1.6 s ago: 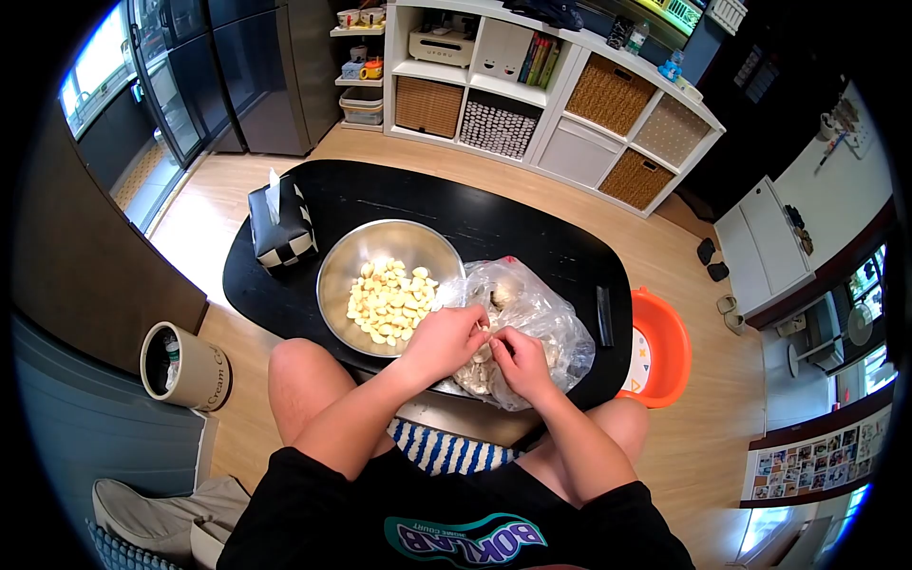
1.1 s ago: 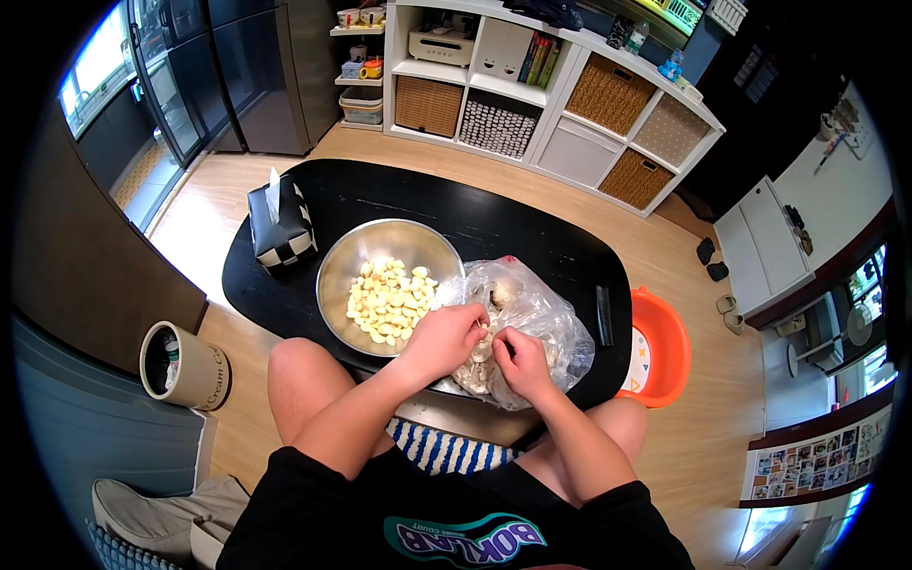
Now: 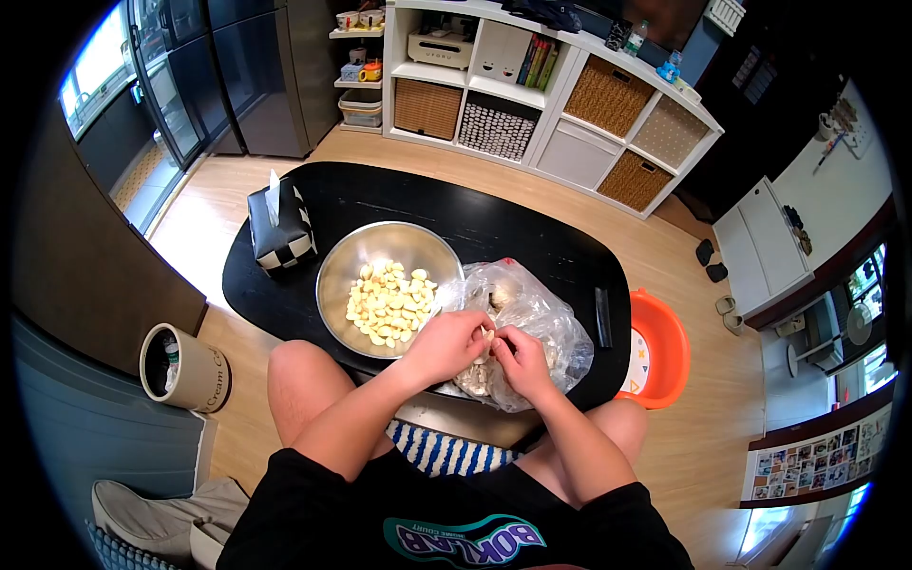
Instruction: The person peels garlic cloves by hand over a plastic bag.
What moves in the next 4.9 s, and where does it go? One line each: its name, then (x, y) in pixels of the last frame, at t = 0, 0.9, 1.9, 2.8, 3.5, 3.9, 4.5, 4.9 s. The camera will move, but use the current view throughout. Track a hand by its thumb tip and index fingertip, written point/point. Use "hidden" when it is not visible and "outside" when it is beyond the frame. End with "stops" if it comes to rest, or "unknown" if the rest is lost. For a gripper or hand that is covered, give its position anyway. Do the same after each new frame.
garlic clove: (489, 333) (490, 332) (490, 334) (493, 337) (488, 325) (486, 317) (480, 312) (480, 310)
left hand: (484, 340)/(488, 330) (488, 340)/(487, 328) (487, 340)/(487, 332) (494, 344)/(492, 332) (484, 333)/(485, 320) (483, 327)/(485, 313) (481, 319)/(482, 305) (479, 318)/(481, 303)

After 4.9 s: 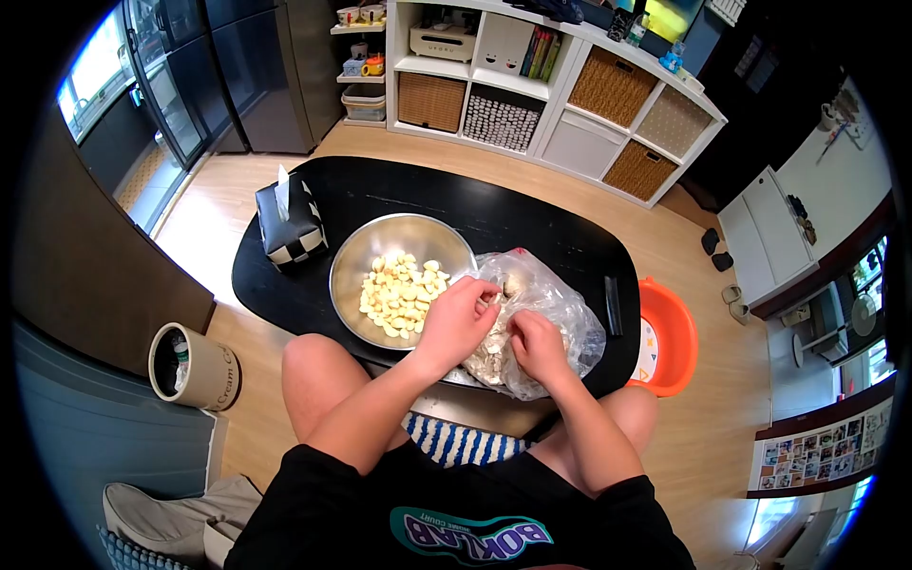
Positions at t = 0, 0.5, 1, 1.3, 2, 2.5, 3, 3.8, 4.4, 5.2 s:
garlic clove: (496, 299) (495, 298) (495, 297) (495, 297) (498, 300) (499, 300) (499, 302) (506, 306) (507, 320) (507, 323)
right hand: (514, 333)/(515, 332) (514, 340)/(514, 338) (514, 335)/(516, 337) (530, 330)/(529, 325) outside/(802, 543) (777, 564)/(769, 562) (771, 564)/(758, 557) (545, 316)/(543, 309) (510, 319)/(508, 324) (514, 317)/(509, 325)

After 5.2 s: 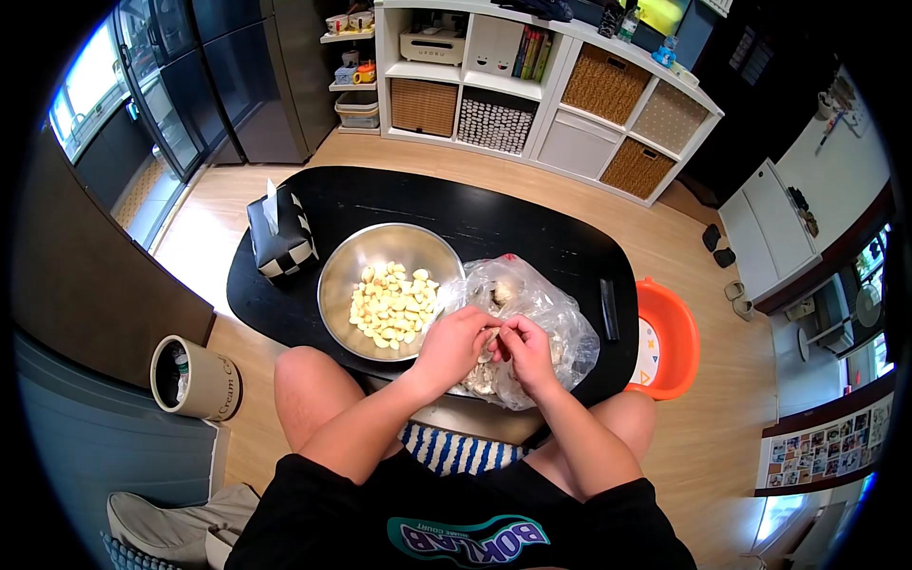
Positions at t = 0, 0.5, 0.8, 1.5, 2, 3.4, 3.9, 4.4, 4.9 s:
right hand: (502, 326)/(497, 334) (502, 326)/(496, 334) (499, 328)/(495, 334) (501, 329)/(498, 336) (504, 326)/(499, 334) (504, 334)/(509, 328) (508, 335)/(515, 326) stops

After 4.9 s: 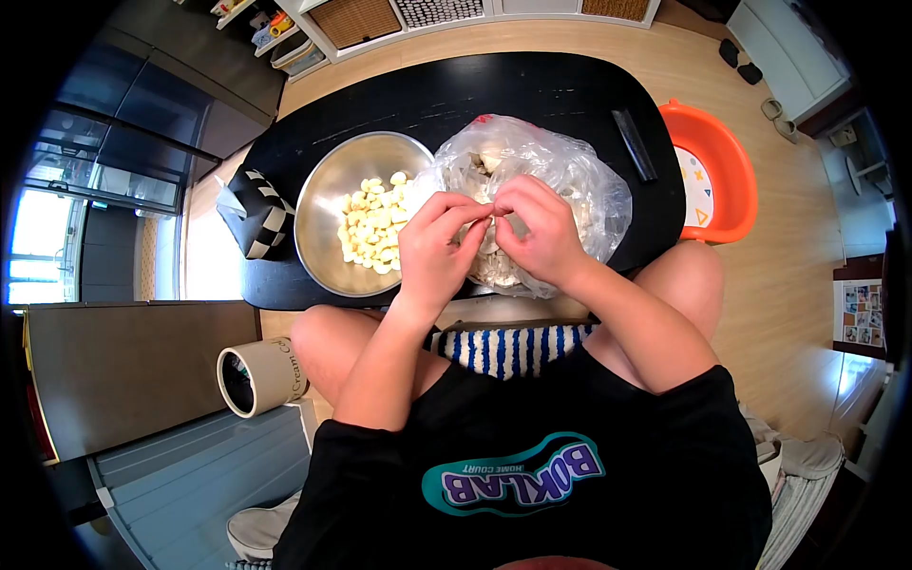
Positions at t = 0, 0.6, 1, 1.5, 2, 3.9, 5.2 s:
garlic clove: (489, 215) (489, 212) (487, 210) (486, 208) (487, 209) (473, 208) (464, 201)
left hand: (481, 222)/(487, 208) (480, 221)/(484, 208) (476, 219)/(481, 206) (473, 216)/(476, 202) (474, 216)/(474, 203) (469, 215)/(469, 199) (455, 205)/(454, 192)

